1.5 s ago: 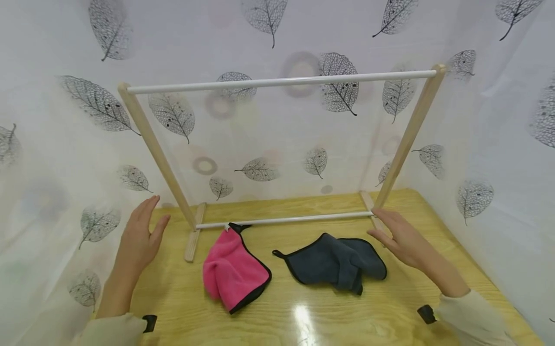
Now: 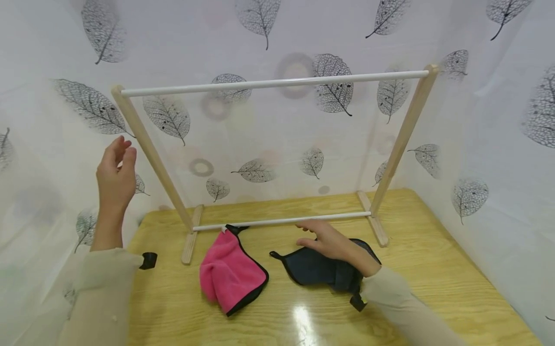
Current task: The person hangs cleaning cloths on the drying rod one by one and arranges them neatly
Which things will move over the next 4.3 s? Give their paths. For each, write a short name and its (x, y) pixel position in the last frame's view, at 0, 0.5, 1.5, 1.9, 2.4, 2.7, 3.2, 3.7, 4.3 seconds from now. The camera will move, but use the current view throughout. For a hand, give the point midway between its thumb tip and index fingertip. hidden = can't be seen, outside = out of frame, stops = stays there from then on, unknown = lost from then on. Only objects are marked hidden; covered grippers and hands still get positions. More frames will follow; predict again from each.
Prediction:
dark gray cleaning cloth: (330, 265) (330, 265) (334, 262) (334, 261) (335, 265) (334, 264) (336, 249) (327, 226) (331, 195)
left hand: (125, 143) (125, 126) (134, 110) stops
right hand: (295, 235) (286, 247) (285, 261) (285, 265) (294, 254) (303, 241) (321, 214) (331, 186) (334, 139)

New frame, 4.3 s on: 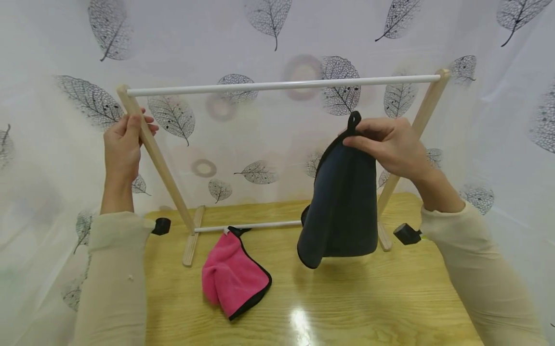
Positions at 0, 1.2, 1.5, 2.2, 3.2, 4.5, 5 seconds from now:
dark gray cleaning cloth: (343, 200) (348, 140) (349, 123) (349, 133) stops
left hand: (139, 112) (140, 111) (140, 113) (138, 113) (157, 122) (293, 163) (306, 166)
right hand: (346, 143) (361, 57) (359, 50) (355, 64) stops

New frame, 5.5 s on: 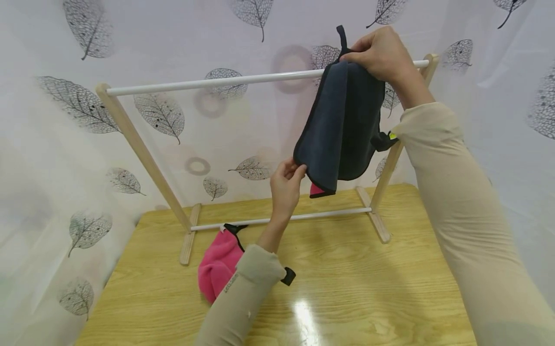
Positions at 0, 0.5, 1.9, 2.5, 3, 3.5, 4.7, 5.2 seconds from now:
dark gray cleaning cloth: (341, 125) (336, 127) (287, 107) (286, 100) (287, 105) stops
left hand: (302, 162) (285, 164) (206, 54) (210, 43) (212, 59) (218, 74) (220, 74) (216, 71)

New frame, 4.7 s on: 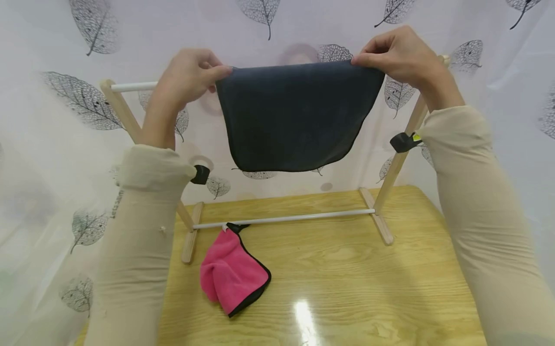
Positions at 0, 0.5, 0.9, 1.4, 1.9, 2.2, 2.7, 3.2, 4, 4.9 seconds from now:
left hand: (226, 72) (221, 68) (222, 71) (222, 77) (218, 69) (222, 76) (219, 68) (225, 78) (221, 77) (215, 74)

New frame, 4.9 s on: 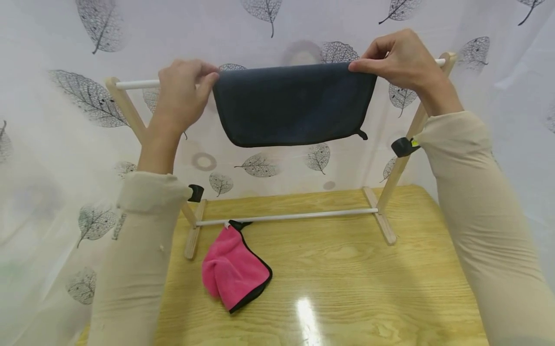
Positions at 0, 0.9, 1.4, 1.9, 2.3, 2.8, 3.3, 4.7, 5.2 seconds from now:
dark gray cleaning cloth: (294, 102) (295, 101) (296, 101) (295, 100) (296, 101) (295, 102) (292, 103) (241, 108) (222, 109)
left hand: (217, 71) (207, 77) (213, 87) (219, 91) (220, 93) (219, 93) (214, 92) (159, 94) (137, 91)
right hand: (358, 69) (361, 66) (399, 54) (440, 43) (443, 53) stops

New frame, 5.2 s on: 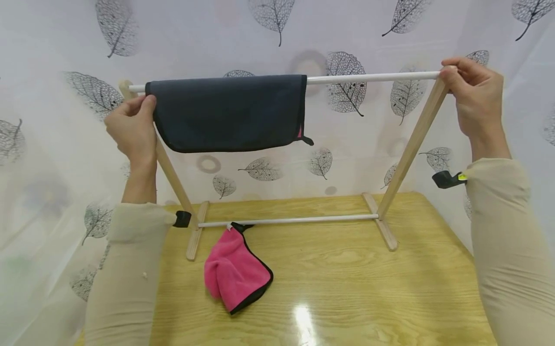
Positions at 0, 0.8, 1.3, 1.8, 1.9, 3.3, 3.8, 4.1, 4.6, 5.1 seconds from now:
dark gray cleaning cloth: (228, 112) (212, 112) stops
left hand: (148, 93) (131, 95) (130, 97) (129, 95) (128, 95) (141, 143) (167, 178) (184, 193) (210, 211) (223, 220)

